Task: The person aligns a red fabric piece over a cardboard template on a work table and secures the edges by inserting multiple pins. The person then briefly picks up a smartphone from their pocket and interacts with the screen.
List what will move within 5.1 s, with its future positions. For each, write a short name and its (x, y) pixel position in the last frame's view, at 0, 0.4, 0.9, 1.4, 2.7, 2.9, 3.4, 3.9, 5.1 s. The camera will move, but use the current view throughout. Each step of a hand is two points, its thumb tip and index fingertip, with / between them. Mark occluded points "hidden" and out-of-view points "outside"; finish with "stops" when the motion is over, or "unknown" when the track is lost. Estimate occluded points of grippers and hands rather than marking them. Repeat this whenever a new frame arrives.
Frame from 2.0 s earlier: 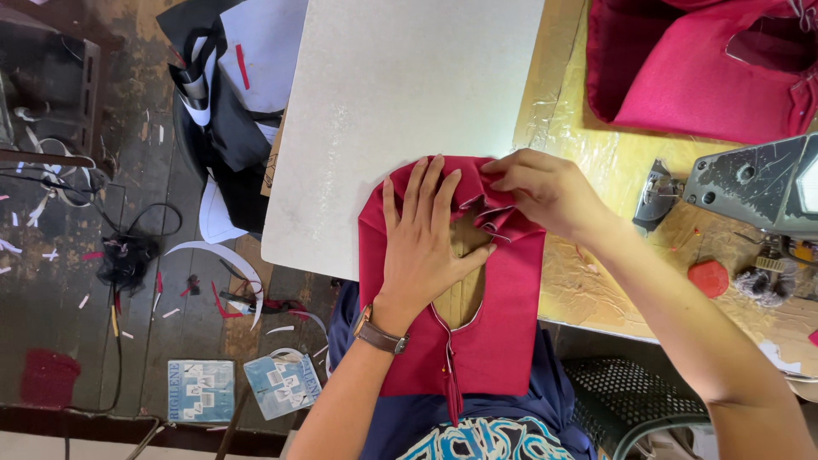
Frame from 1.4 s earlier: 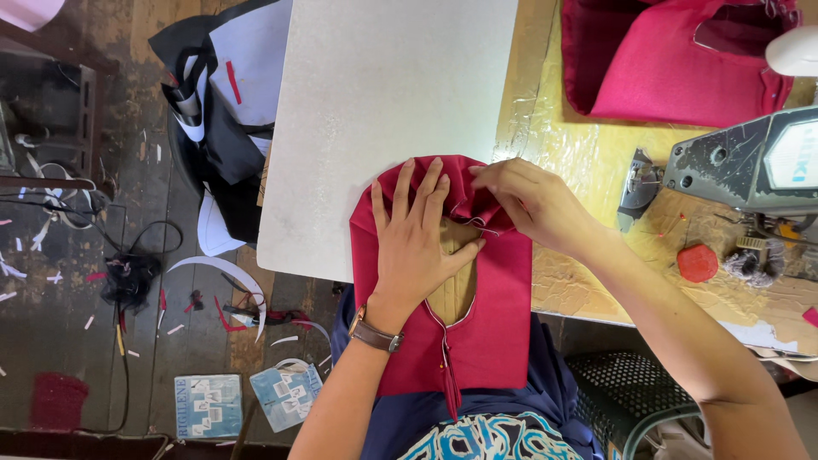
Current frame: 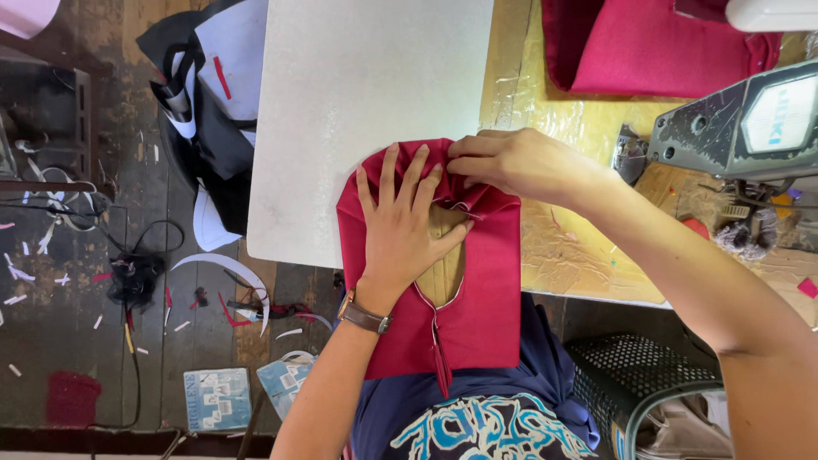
left hand: (467, 226)/(439, 169) (468, 227)/(450, 176) (470, 224)/(449, 180) (466, 225)/(454, 176) (467, 225)/(453, 179) (467, 229)/(453, 179) (466, 227)/(448, 174) (451, 225)/(442, 176) (446, 216)/(454, 184)
right hand: (463, 184)/(459, 174) (467, 174)/(471, 181) (488, 203)/(482, 193) (471, 196)/(477, 199) (490, 212)/(486, 196) (489, 215)/(493, 182) (489, 217)/(464, 191) (510, 219)/(458, 189) (496, 216)/(481, 189)

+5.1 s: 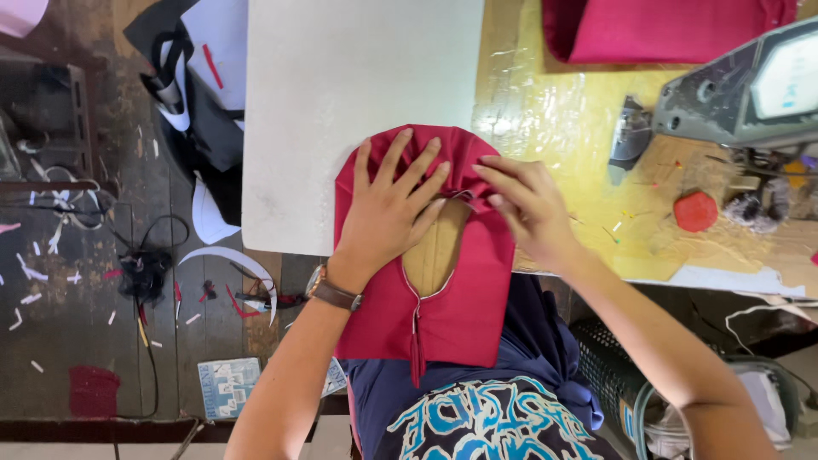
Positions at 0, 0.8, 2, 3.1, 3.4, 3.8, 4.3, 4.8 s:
red fabric piece with oval opening: (470, 256) (455, 259) (404, 270) (383, 203) (368, 186) (359, 158) (372, 168) (371, 161)
brown cardboard template: (433, 256) (429, 247) (422, 227) (409, 219) (397, 192) (392, 162) (397, 170) (397, 162)
left hand: (443, 197)/(450, 163) (447, 185)/(456, 145) (443, 149)/(408, 103) (312, 191)/(325, 157) (343, 249)/(330, 221) (348, 233)/(333, 198) (347, 243)/(332, 208) (348, 248)/(332, 210)
right hand: (495, 195)/(479, 167) (486, 196)/(483, 161) (484, 235)/(487, 174) (527, 235)/(557, 195) (517, 223)/(556, 172) (511, 212)/(538, 172) (510, 218)/(505, 216) (514, 213)/(510, 206)

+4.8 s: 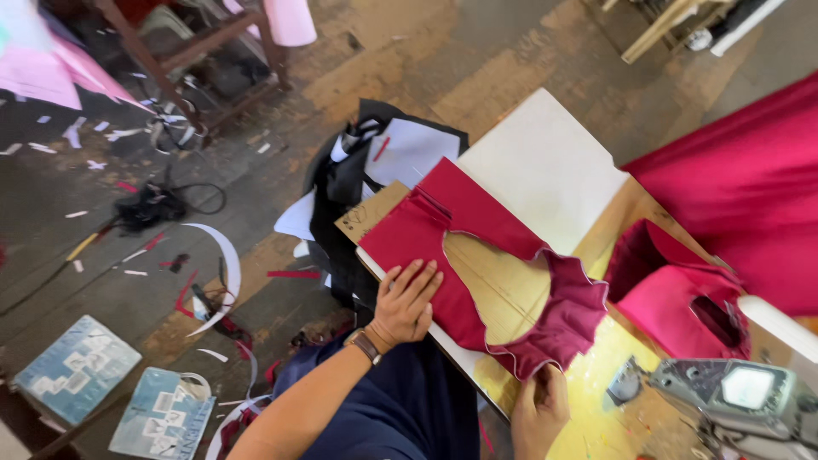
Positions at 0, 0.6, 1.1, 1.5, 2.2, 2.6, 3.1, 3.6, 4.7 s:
red fabric piece with oval opening: (479, 268) (485, 274) (480, 285) (495, 272) (504, 282) (499, 288) (498, 322) (464, 318) (486, 317)
brown cardboard template: (495, 281) (501, 287) (496, 293) (514, 284) (523, 292) (517, 295) (519, 324) (497, 346) (500, 311)
left hand: (430, 304)/(442, 274) (433, 307)/(447, 278) (441, 332)/(443, 303) (450, 333)/(455, 302) (456, 343)/(459, 312) (474, 338)/(490, 309) (512, 383)/(510, 344) (505, 336)/(500, 301) (524, 366)/(516, 363)
right hand: (535, 374)/(536, 367) (533, 371)/(539, 361) (531, 385)/(532, 373) (537, 387)/(545, 374) outside outside (550, 406)/(553, 400) (546, 432)/(546, 422) (533, 406)/(547, 399)

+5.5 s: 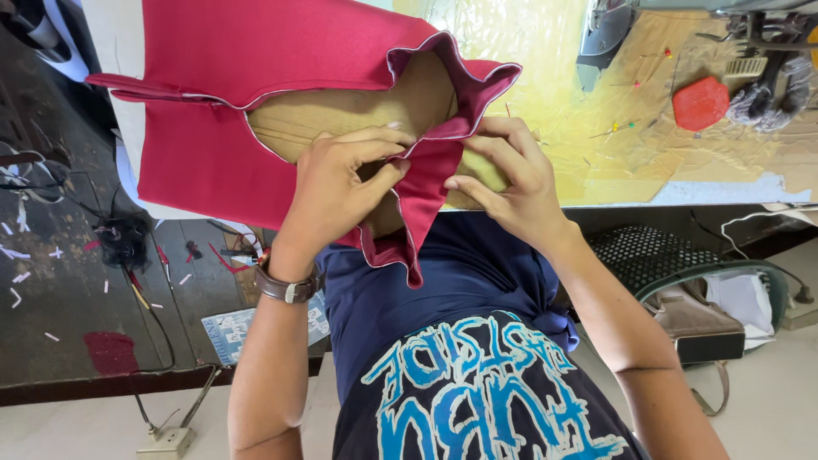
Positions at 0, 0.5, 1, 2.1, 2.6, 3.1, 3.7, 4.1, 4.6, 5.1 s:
red fabric piece with oval opening: (320, 134) (303, 126) (296, 113) (294, 97) (296, 98) (288, 101) (291, 103) (282, 106) stops
brown cardboard template: (326, 118) (305, 119) (301, 117) (290, 119) (288, 121) (283, 122) (287, 123) (281, 125) stops
left hand: (401, 170)/(412, 165) (407, 185)/(386, 188) (402, 170)/(389, 136) (396, 154)/(385, 150) (398, 150)/(388, 147) (397, 148)/(361, 95) (399, 144)/(373, 97) (397, 147)/(369, 91) (395, 144)/(378, 119) (395, 141)/(379, 116)
right hand: (447, 177)/(461, 140) (428, 174)/(435, 129) (422, 168)/(433, 133) (422, 140)/(431, 107) (413, 138)/(426, 116) (416, 135)/(427, 119) (409, 137)/(409, 87) (408, 137)/(405, 85) (408, 123)/(410, 97) (408, 122)/(394, 53)

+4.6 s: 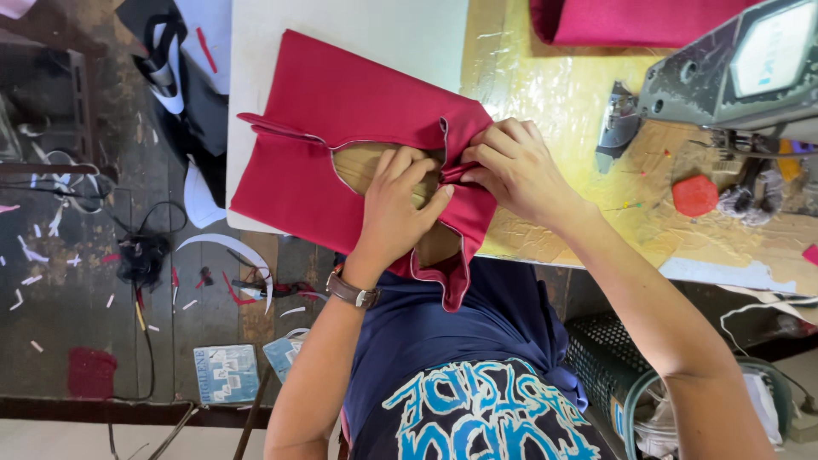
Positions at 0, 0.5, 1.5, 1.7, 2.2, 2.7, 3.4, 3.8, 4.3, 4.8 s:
red fabric piece with oval opening: (364, 151) (362, 149) (357, 152) (358, 151) (357, 153) (358, 151) (360, 147) (363, 148) (372, 146) (395, 168)
brown cardboard template: (358, 165) (360, 164) (358, 167) (358, 167) (357, 168) (356, 166) (357, 163) (360, 164) (358, 163) (372, 185)
left hand: (449, 192)/(438, 171) (450, 189)/(438, 169) (451, 195)/(449, 169) (450, 195)/(444, 167) (448, 195)/(438, 155) (451, 197)/(444, 165) (451, 193)/(448, 168) (451, 192)/(454, 159) (454, 189)/(457, 172) (466, 175)/(468, 154)
right hand: (460, 178)/(464, 159) (460, 177)/(460, 124) (458, 174)/(460, 147) (459, 173)/(462, 149) (460, 171)/(466, 154) (462, 169)/(466, 156) (461, 147)/(459, 140) (466, 159)/(467, 153) (509, 176)/(509, 155) (509, 180)/(509, 154)

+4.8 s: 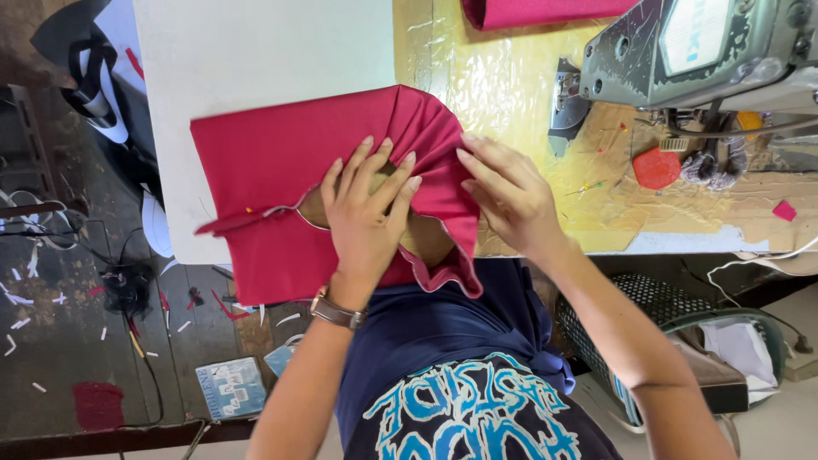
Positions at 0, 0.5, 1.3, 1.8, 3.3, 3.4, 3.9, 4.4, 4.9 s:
red fabric piece with oval opening: (339, 185) (335, 194) (338, 194) (334, 192) (336, 185) (337, 183) (333, 181) (358, 222) (357, 220)
brown cardboard template: (317, 207) (326, 210) (325, 210) (320, 210) (330, 199) (332, 196) (327, 194) (355, 241) (355, 238)
left hand: (417, 181)/(414, 159) (417, 182)/(412, 161) (417, 177)/(411, 160) (416, 173)/(413, 158) (405, 185)/(412, 157) (404, 186)/(413, 158) (399, 172)/(407, 143) (412, 205)/(406, 175) (411, 204)/(407, 175)
right hand: (459, 182)/(454, 157) (433, 177)/(407, 144) (473, 196)/(466, 173) (436, 211)/(432, 170) (450, 190)/(446, 188) (449, 188)/(450, 191) (467, 190)/(460, 174) (480, 218)/(469, 198) (466, 210)/(459, 189)

